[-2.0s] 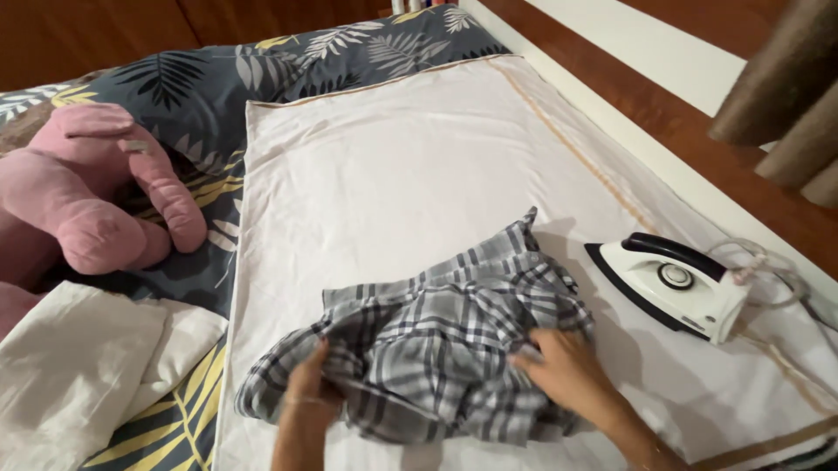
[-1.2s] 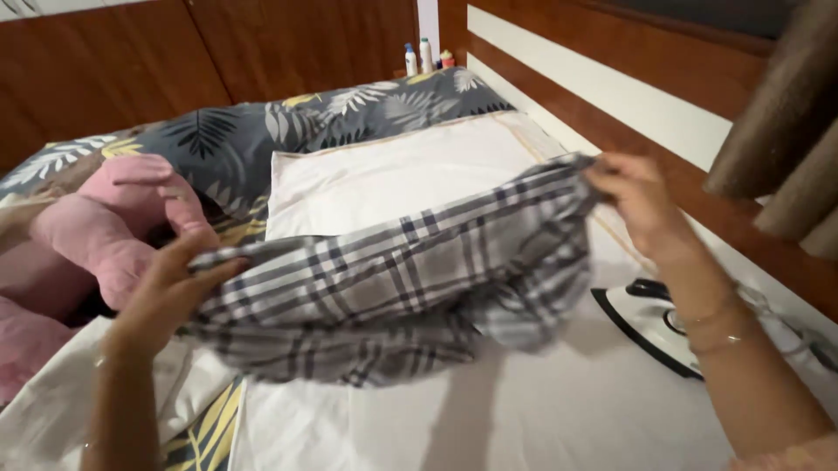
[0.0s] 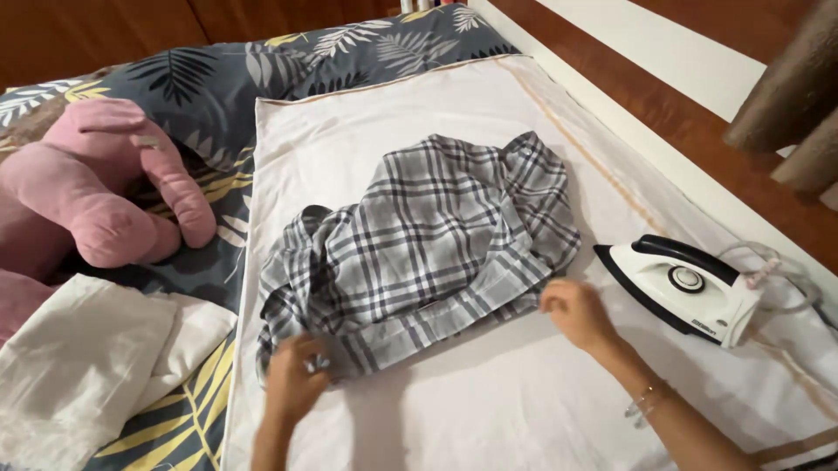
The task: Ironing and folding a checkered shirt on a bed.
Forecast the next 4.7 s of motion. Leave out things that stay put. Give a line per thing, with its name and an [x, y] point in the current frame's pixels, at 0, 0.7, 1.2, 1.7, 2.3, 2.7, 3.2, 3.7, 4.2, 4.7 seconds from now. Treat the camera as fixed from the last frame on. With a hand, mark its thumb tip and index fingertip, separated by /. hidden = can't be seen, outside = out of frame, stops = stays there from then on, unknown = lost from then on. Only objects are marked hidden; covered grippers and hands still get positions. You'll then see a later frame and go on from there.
grey checkered shirt: [419, 255] [426, 251] [416, 250] [421, 232] [415, 226] [452, 232] [442, 271] stops
left hand: [328, 373]/[335, 358] [343, 277]/[342, 282] [496, 297]/[495, 276] [464, 295]/[474, 284] [455, 279]/[448, 251] [401, 279]/[403, 269] [473, 330]/[491, 321] [514, 342]/[513, 320] [514, 340]/[511, 322] [537, 335]/[531, 313]
right hand: [562, 299]/[548, 295] [555, 310]/[541, 244] [541, 257]/[538, 249] [565, 141]/[561, 142] [537, 241]/[546, 219] [607, 228]/[607, 231] [558, 333]/[550, 319] [556, 341]/[550, 326] [564, 334]/[564, 331] [569, 322]/[572, 318]

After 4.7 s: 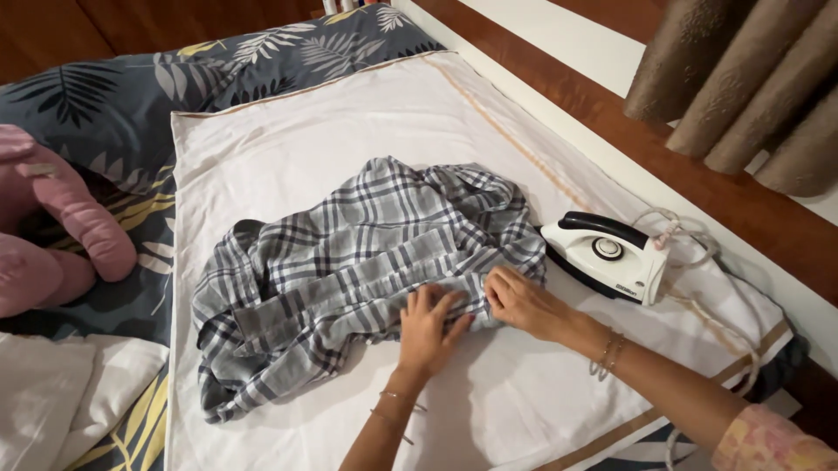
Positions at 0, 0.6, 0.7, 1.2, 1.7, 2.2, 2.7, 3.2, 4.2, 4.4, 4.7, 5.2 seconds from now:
grey checkered shirt: [371, 272] [370, 273] [368, 274] [371, 261] [371, 261] [373, 258] [375, 258] [376, 257] [377, 255] [377, 252] [357, 243] [258, 126]
left hand: [466, 318]/[458, 297] [473, 297]/[480, 276] [472, 292]/[477, 273] [341, 366]/[320, 349] [216, 340]/[218, 352] [276, 360]/[264, 336] [288, 367]/[277, 348] [296, 359]/[285, 345] [288, 367]/[283, 355] [280, 358]/[278, 351] [186, 284]/[183, 278] outside
right hand: [495, 300]/[497, 297] [505, 286]/[507, 270] [497, 282]/[497, 259] [512, 219]/[516, 213] [483, 202]/[489, 200] [472, 236]/[478, 235] [471, 237]/[477, 233] [473, 237]/[478, 233] [475, 239]/[479, 235] [473, 235]/[478, 231] [466, 163]/[465, 160] outside

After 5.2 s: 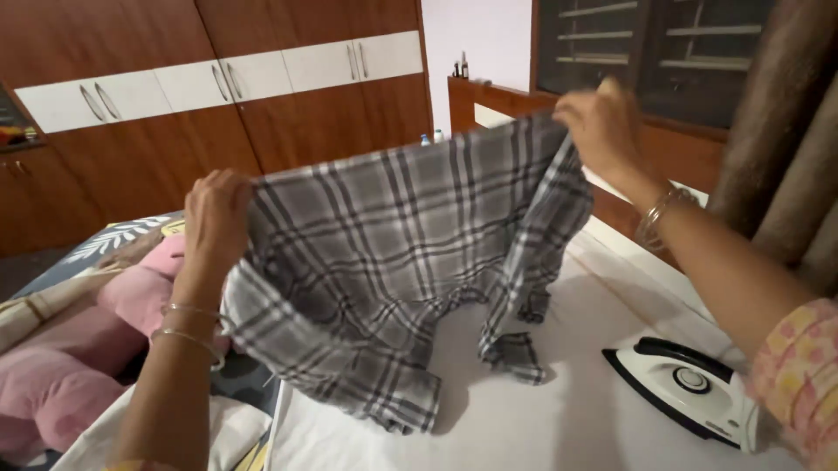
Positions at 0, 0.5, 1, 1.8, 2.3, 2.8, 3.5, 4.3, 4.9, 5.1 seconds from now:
grey checkered shirt: [406, 249] [400, 218] [419, 193] [420, 186] [423, 261] [442, 317] [442, 334] stops
left hand: [245, 185]/[249, 185] [196, 98]/[214, 105] [211, 87]/[223, 95] [228, 66]/[226, 48] [329, 354]/[339, 344] outside/[363, 453] outside outside/[464, 457] outside outside
right hand: [555, 118]/[559, 117] [560, 36]/[553, 40] [566, 4]/[559, 8] outside [539, 290]/[535, 288] [585, 388]/[575, 379] [565, 402]/[567, 394] [496, 461]/[485, 439] [496, 459]/[484, 448] [493, 461]/[487, 450]

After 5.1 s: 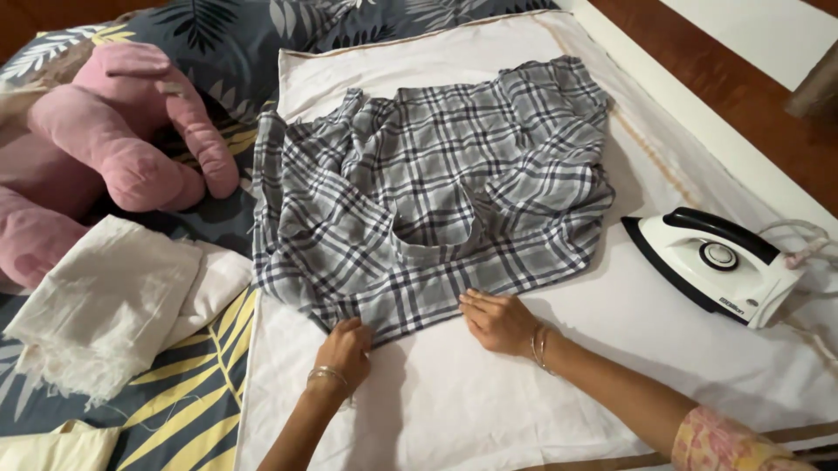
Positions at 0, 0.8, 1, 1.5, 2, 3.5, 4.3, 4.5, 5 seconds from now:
grey checkered shirt: [429, 194] [427, 186] [427, 192] [422, 192] [426, 193] [426, 189] [414, 188] [410, 187] [424, 179]
white and black iron: [712, 264] [712, 264] [712, 264] [713, 249] [648, 303] [612, 265] [594, 228] [593, 217] [601, 229]
left hand: [357, 353]/[366, 346] [435, 297]/[414, 265] [434, 301]/[409, 269] [536, 262]/[539, 239] [541, 265]/[562, 237] [540, 246]/[543, 219] [507, 185]/[488, 171] [491, 172]/[484, 171] [483, 182]/[442, 165]
right hand: [470, 317]/[464, 307] [516, 250]/[546, 217] [546, 256]/[578, 225] [677, 231]/[716, 228] [607, 277]/[644, 286] [586, 243]/[617, 244] [567, 218]/[592, 219] [565, 208]/[589, 211] [568, 220]/[594, 219]

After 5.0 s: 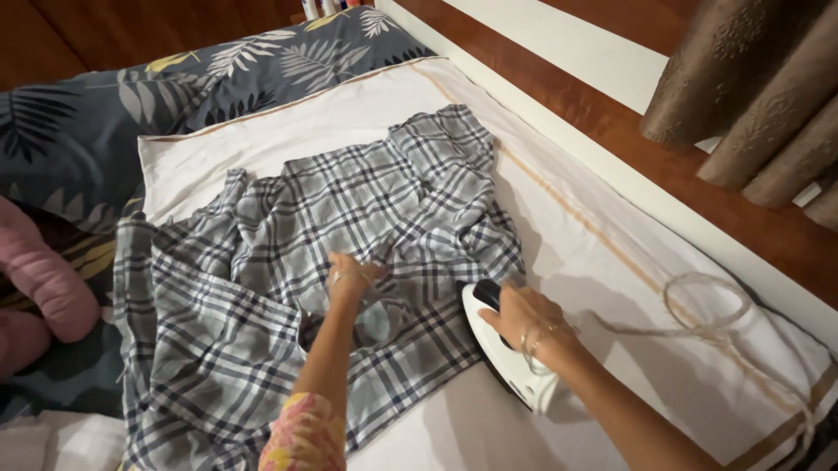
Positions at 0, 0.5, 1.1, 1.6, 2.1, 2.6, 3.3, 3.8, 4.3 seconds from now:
white and black iron: [511, 344] [469, 311] [462, 328] [449, 313] [441, 294] [453, 316] [460, 329] [484, 330] [484, 335]
left hand: [384, 271]/[336, 259] [362, 273]/[321, 291] [383, 303]/[374, 280] [377, 300]/[370, 281] [371, 300]/[368, 284] [370, 299]/[367, 284] [417, 337]/[414, 324] [421, 369]/[406, 329] [388, 394]/[370, 350]
right hand: [479, 311]/[505, 301] [440, 286]/[464, 277] [429, 303]/[456, 290] [414, 291]/[438, 276] [407, 285]/[429, 260] [417, 297]/[445, 281] [424, 299]/[450, 290] [453, 299]/[481, 293] [453, 339]/[464, 302]

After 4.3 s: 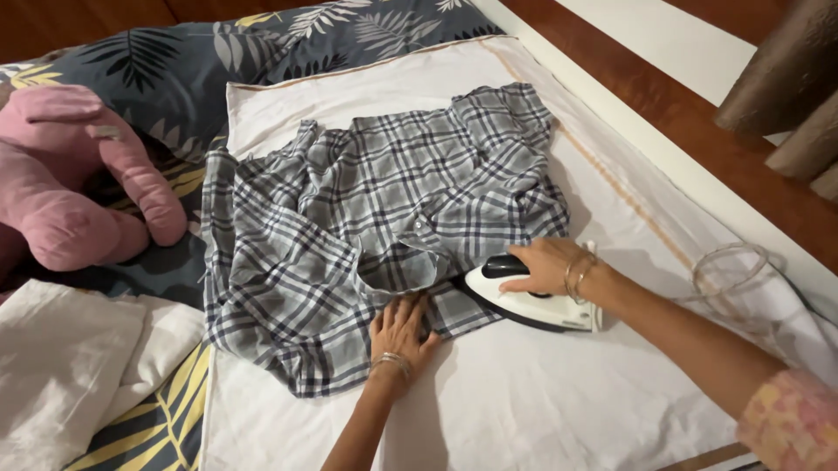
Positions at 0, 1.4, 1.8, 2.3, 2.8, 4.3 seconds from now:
white and black iron: [534, 290] [412, 349] [379, 348] [354, 374] [360, 387] [364, 400]
left hand: [436, 333]/[423, 293] [356, 359]/[313, 324] [281, 365]/[245, 385] [286, 366]/[277, 387] [283, 352]/[276, 346] [260, 362]/[255, 360]
right hand: [504, 291]/[517, 262] [369, 329]/[397, 309] [335, 330]/[359, 312] [306, 355]/[329, 338] [317, 368]/[343, 345] [319, 377]/[343, 357]

